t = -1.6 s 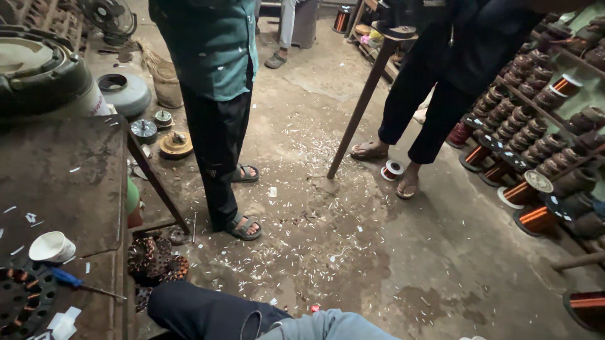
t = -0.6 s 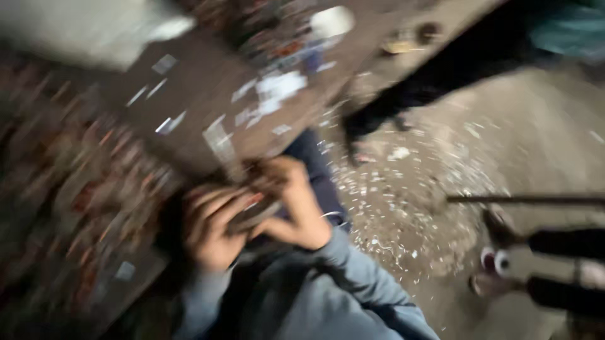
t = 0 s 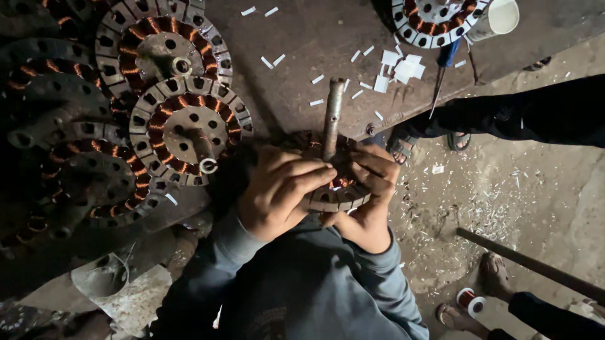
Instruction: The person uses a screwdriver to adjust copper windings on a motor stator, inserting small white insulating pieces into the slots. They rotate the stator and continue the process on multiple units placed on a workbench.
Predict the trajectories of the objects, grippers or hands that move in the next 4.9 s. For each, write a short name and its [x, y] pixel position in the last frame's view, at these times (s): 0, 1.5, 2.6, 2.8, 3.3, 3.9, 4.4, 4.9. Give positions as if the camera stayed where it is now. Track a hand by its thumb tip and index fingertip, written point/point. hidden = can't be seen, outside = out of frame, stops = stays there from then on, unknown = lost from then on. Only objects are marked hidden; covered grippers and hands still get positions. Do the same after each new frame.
copper-wound motor stator with shaft: [328, 174] [327, 154] [333, 149] [334, 151] [327, 149] [328, 153] [326, 148] [329, 142]
left hand: [322, 195]/[326, 169] [314, 176]/[317, 144] [315, 175]/[323, 139] [311, 176]/[328, 142] [326, 170]/[327, 145] [325, 168]/[335, 146] [325, 165]/[332, 143] [322, 158]/[331, 133]
right hand: [320, 215]/[360, 171] [339, 171]/[374, 132] [341, 168]/[374, 119] [346, 166]/[378, 119] [333, 180]/[367, 127] [328, 175]/[357, 133] [333, 165]/[363, 126] [330, 157]/[360, 118]

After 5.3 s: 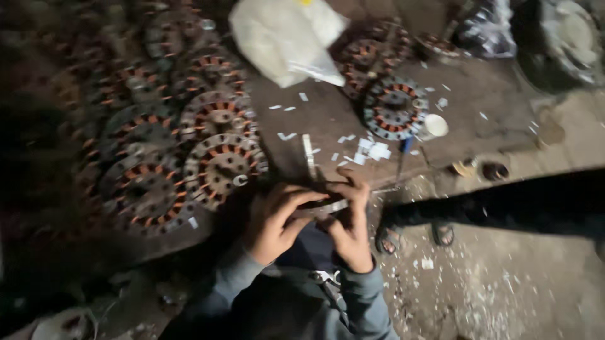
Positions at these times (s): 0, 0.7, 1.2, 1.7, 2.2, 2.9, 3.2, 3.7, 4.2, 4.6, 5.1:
copper-wound motor stator with shaft: [314, 200] [313, 198] [315, 200] [302, 198] [300, 205] [298, 196] [299, 200] [300, 202] [315, 199] stops
blue-handled screwdriver: [403, 154] [403, 154] [403, 154] [403, 154] [403, 154] [403, 154] [403, 154] [397, 167] [425, 218] [402, 231] [386, 225]
left hand: [311, 214]/[318, 194] [308, 210]/[314, 190] [309, 212]/[304, 193] [297, 212]/[286, 190] [302, 220]/[294, 192] [304, 208]/[300, 183] [309, 215]/[302, 191] [313, 220]/[299, 197] [331, 211]/[329, 185] [327, 213]/[333, 185] [326, 214]/[332, 186]
right hand: [325, 217]/[334, 188] [312, 212]/[330, 185] [327, 226]/[348, 209] [306, 228]/[324, 208] [302, 235]/[314, 212] [367, 208]/[371, 205] [395, 180]/[404, 180] [396, 198]/[395, 194] [386, 226]/[390, 222] [361, 229]/[365, 222] [342, 224]/[349, 221]

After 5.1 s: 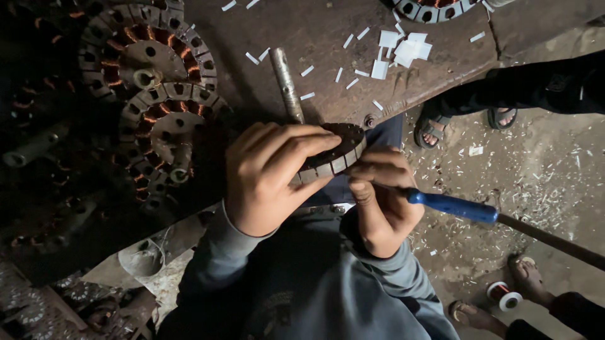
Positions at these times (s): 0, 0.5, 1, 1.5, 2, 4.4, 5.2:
copper-wound motor stator with shaft: [313, 155] [323, 151] [323, 152] [324, 146] [324, 148] hidden [313, 149]
blue-handled screwdriver: [416, 196] [423, 210] [419, 218] [429, 215] [424, 214] hidden [426, 209]
left hand: [330, 171]/[332, 136] [342, 170]/[346, 132] [346, 167]/[350, 132] [343, 165]/[346, 127] [338, 167]/[342, 132] [317, 135]/[304, 108] [335, 166]/[324, 136]
right hand: [355, 180]/[364, 173] [363, 182]/[377, 179] [367, 181]/[381, 178] [368, 179]/[382, 174] [359, 171]/[378, 173] [360, 167]/[357, 171] [447, 212]/[463, 204]

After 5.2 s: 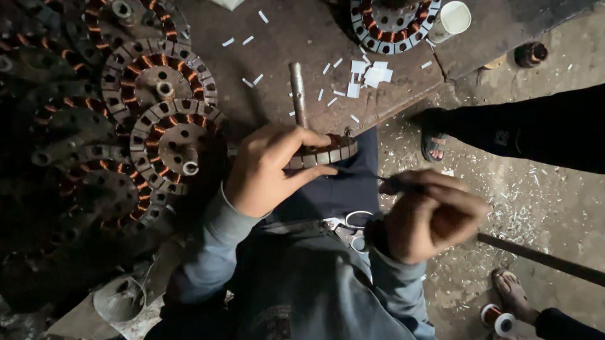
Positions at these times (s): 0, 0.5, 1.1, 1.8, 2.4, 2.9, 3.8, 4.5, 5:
copper-wound motor stator with shaft: [308, 153] [308, 168] [309, 173] [310, 173] [311, 175] [312, 175] [315, 170] [320, 175] [320, 177]
blue-handled screwdriver: [408, 187] [430, 221] [411, 228] [393, 232] [386, 225] [371, 216] [400, 185] [444, 250] [438, 248]
left hand: [328, 168]/[318, 140] [322, 187]/[323, 152] [327, 191]/[326, 162] [324, 195]/[327, 163] [325, 190]/[328, 164] [315, 177]/[329, 177] [334, 187]/[327, 164] [322, 187]/[335, 172] [331, 185]/[336, 176]
right hand: [426, 197]/[438, 190] [527, 264]/[496, 262] [446, 256]/[455, 245] [405, 252]/[437, 248] [401, 254]/[415, 240] [379, 235]/[399, 228] [417, 190]/[435, 182] [513, 266]/[543, 279] [485, 251]/[488, 246]

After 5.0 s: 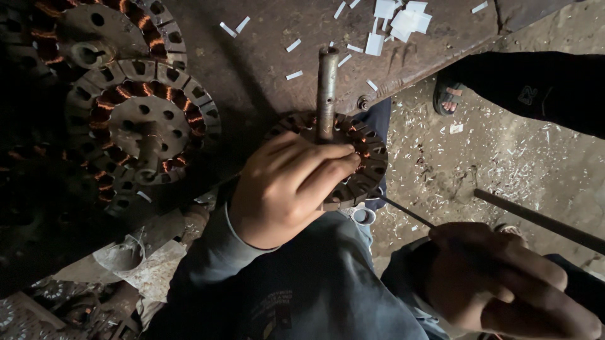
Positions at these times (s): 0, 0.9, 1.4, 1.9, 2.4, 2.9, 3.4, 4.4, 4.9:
copper-wound motor stator with shaft: [325, 161] [328, 158] [323, 163] [318, 160] [315, 161] [311, 165] stops
blue-handled screwdriver: [452, 239] [426, 190] [422, 159] [464, 246] [437, 245] [419, 251] [417, 241] [466, 219] [357, 150]
left hand: [338, 171]/[345, 161] [342, 179]/[349, 161] [337, 181]/[347, 157] [333, 185]/[330, 154] [330, 186]/[328, 159] [320, 181]/[320, 170] [322, 180]/[321, 169] [335, 200]/[336, 160] [338, 185]/[332, 149]
right hand: [508, 250]/[511, 243] [446, 190]/[476, 191] [465, 149]/[472, 147] [533, 279]/[534, 254] [476, 278]/[473, 254] [468, 283]/[455, 258] [452, 272]/[468, 236] [486, 221]/[472, 217] [347, 174]/[361, 161]

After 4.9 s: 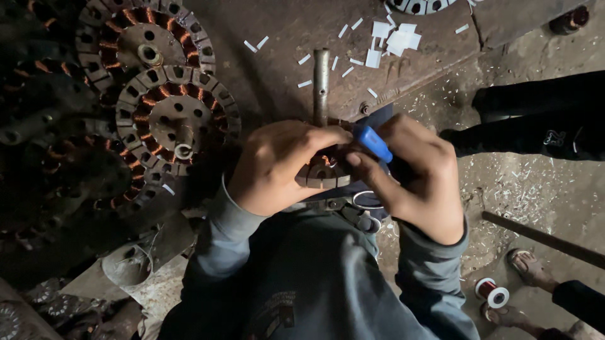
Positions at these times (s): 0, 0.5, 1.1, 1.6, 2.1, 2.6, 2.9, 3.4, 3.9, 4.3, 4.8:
copper-wound motor stator with shaft: [320, 154] [322, 156] [320, 157] [316, 155] [316, 155] [314, 154] [314, 155] [309, 157] [305, 155] [305, 149] [304, 148]
blue-handled screwdriver: [362, 138] [396, 146] [405, 131] [510, 194] [443, 190] [413, 189] [401, 184] [434, 195] [425, 222] [403, 208] [395, 195]
left hand: [346, 175]/[341, 137] [348, 177]/[348, 134] [342, 181]/[339, 148] [334, 181]/[328, 151] [331, 183]/[327, 156] [325, 177]/[321, 158] [324, 178]/[325, 160] [315, 177]/[312, 161] [308, 174]/[319, 154] [308, 168]/[311, 141] [300, 167]/[312, 140]
right hand: [354, 160]/[366, 147] [382, 164]/[379, 147] [381, 142]/[383, 141] [532, 194]/[474, 190] [427, 184]/[458, 176] [386, 183]/[422, 180] [369, 179]/[408, 176] [404, 187]/[442, 169] [415, 219]/[427, 202] [407, 214]/[406, 192] [387, 200]/[391, 186]

